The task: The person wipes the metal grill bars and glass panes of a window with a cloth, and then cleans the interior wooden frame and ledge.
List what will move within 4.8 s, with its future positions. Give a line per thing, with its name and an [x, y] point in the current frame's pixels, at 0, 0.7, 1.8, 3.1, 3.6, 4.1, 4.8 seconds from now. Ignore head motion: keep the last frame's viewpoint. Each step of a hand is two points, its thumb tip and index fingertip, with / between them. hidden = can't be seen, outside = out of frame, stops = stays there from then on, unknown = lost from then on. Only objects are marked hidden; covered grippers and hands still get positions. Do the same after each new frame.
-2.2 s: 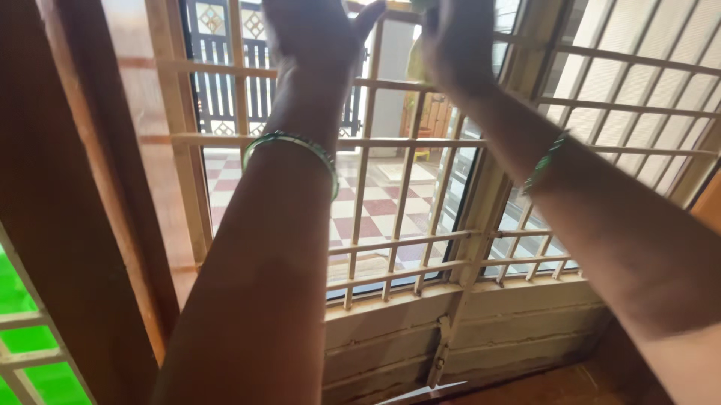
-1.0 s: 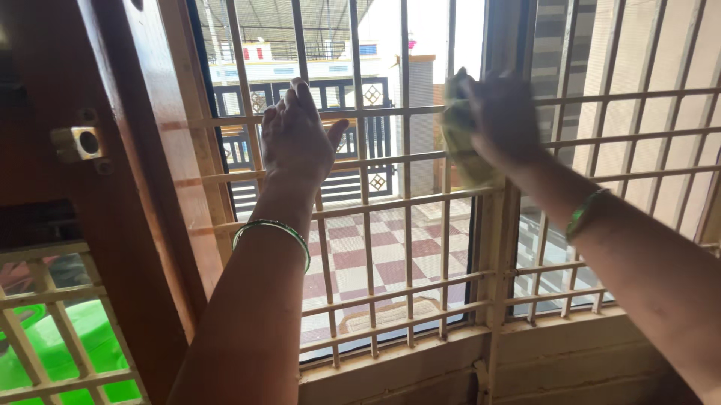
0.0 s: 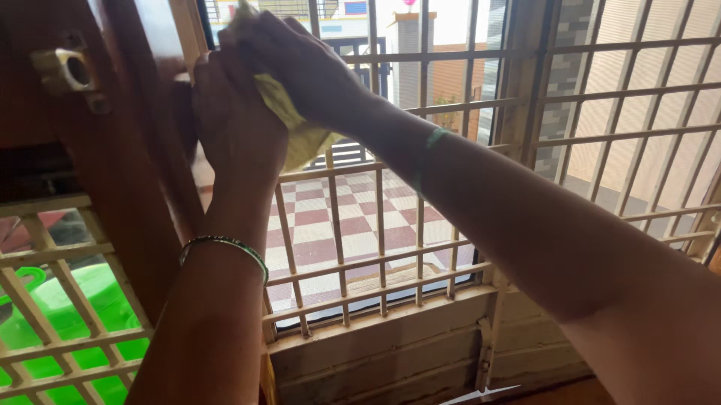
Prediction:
yellow-green cloth: [295, 129] [318, 145] [324, 148] [362, 124] [424, 129] [424, 144] [353, 99]
left hand: [250, 87]/[221, 32] [252, 102]/[224, 36] [286, 124]/[248, 96] [289, 130]/[249, 102] [298, 129]/[250, 98] [343, 134]/[310, 113] [344, 135]/[314, 115]
right hand: [257, 73]/[239, 41] [316, 107]/[290, 79] [303, 113]/[296, 97] [359, 117]/[355, 90] [425, 88]/[418, 70] [421, 95]/[419, 76] [340, 98]/[353, 71]

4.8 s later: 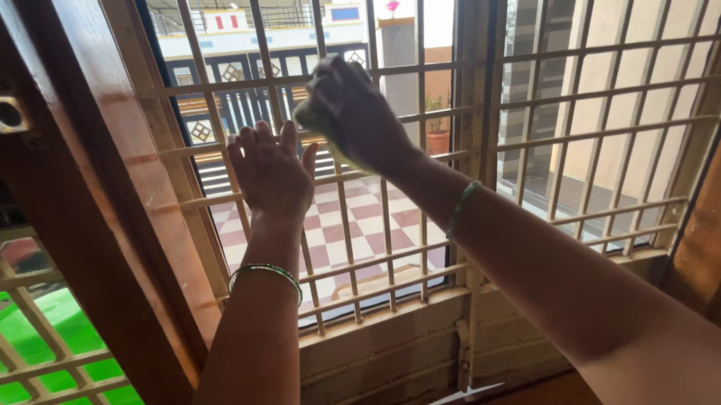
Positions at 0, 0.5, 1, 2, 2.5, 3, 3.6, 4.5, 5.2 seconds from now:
yellow-green cloth: [315, 117] [314, 121] [366, 114] [376, 153] [400, 150] [421, 120] [443, 93] [455, 136] [368, 159]
right hand: [303, 117]/[314, 92] [310, 110]/[308, 84] [358, 104]/[355, 83] [383, 133]/[375, 105] [405, 125]/[397, 103] [431, 111]/[424, 83] [451, 86]/[453, 53] [471, 133]/[467, 96] [365, 136]/[351, 125]

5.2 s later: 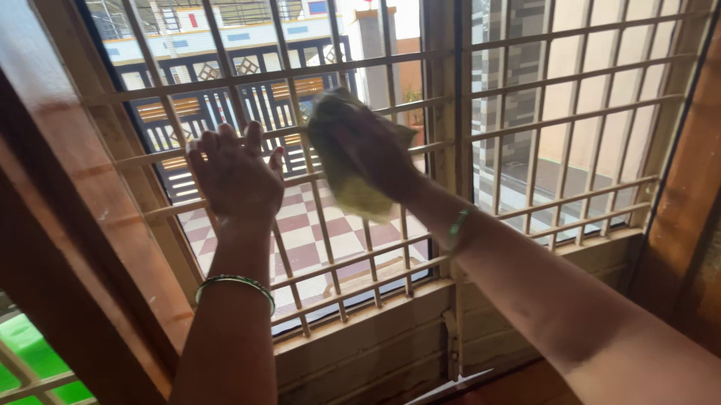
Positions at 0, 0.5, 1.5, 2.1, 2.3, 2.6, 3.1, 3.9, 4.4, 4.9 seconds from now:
yellow-green cloth: [344, 158] [441, 135] [424, 158] [384, 160] [392, 173] [392, 153] [360, 184] [350, 168] [344, 157] [338, 166]
right hand: [339, 134]/[325, 123] [409, 177]/[431, 127] [426, 172]/[435, 139] [406, 140]/[413, 121] [402, 167]/[404, 144] [395, 152]/[389, 135] [377, 158]/[370, 142] [366, 151]/[365, 127] [351, 160]/[358, 124] [339, 174]/[338, 140]

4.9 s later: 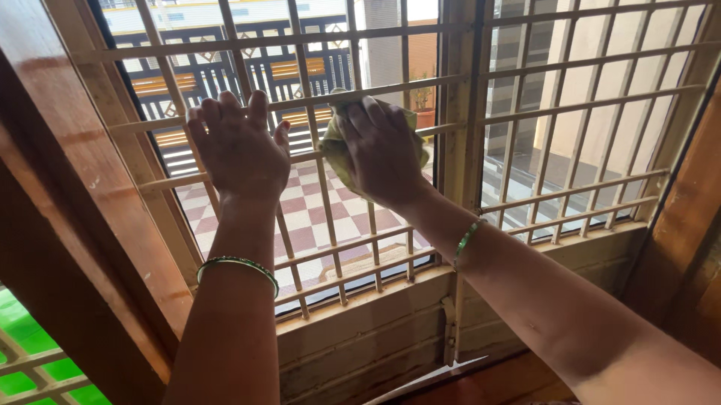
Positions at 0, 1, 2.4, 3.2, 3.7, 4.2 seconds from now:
yellow-green cloth: [342, 144] [419, 152] [307, 161] [298, 181] [327, 172] [290, 186]
left hand: [284, 125]/[251, 99] [281, 129]/[249, 101] [264, 121]/[253, 102] [271, 125]/[256, 99] [261, 132]/[257, 101] [261, 130]/[258, 105]
right hand: [343, 153]/[343, 117] [427, 139]/[441, 120] [305, 163]/[317, 134] [300, 179]/[297, 133] [325, 165]/[327, 147] [290, 182]/[283, 164]

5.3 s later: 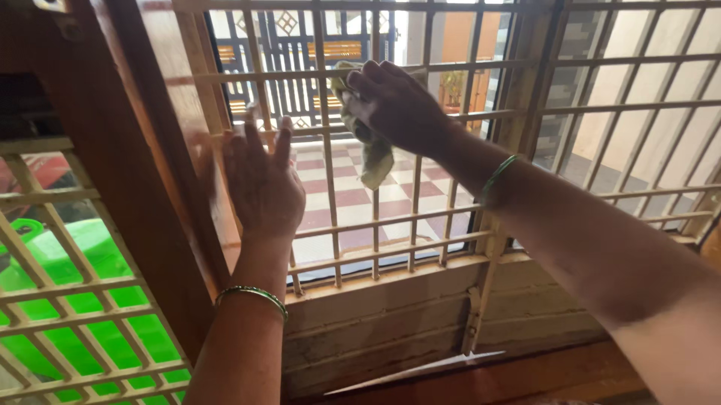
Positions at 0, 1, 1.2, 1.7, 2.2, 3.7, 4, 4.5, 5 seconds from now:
yellow-green cloth: [366, 129] [327, 154] [298, 188] [342, 148] [266, 152] [298, 159] [287, 138] [243, 127] [248, 123]
left hand: [284, 155]/[285, 118] [285, 152]/[268, 125] [279, 148]/[249, 136] [315, 102]/[310, 111] [312, 98]/[298, 114] [291, 151]/[291, 152] [300, 140]/[302, 141] [288, 134]/[247, 125] [302, 151]/[250, 125]
right hand: [356, 117]/[350, 104] [339, 153]/[327, 129] [308, 146]/[287, 122] [351, 113]/[372, 98] [353, 121]/[364, 112] [356, 124]/[364, 111] stops

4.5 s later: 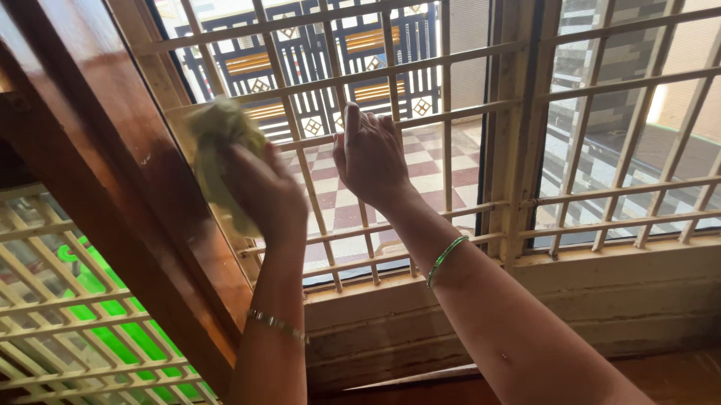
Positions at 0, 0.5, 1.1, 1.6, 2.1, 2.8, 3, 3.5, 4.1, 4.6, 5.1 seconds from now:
yellow-green cloth: [220, 146] [227, 141] [229, 187] [232, 184] [243, 194] [234, 172] [272, 222] [271, 222] [266, 215] [264, 227] [265, 196]
left hand: [266, 149]/[226, 143] [286, 163]/[229, 142] [292, 163]/[258, 172] [273, 189]/[258, 181] [260, 212]/[249, 187] [269, 198]/[269, 190] [281, 233]/[292, 218] [277, 230]/[283, 223] [261, 210]/[249, 191] [247, 208]/[242, 185] [278, 204]/[248, 178]
right hand: [339, 136]/[346, 120] [338, 137]/[344, 121] [340, 138]/[346, 119] [340, 136]/[347, 111] stops

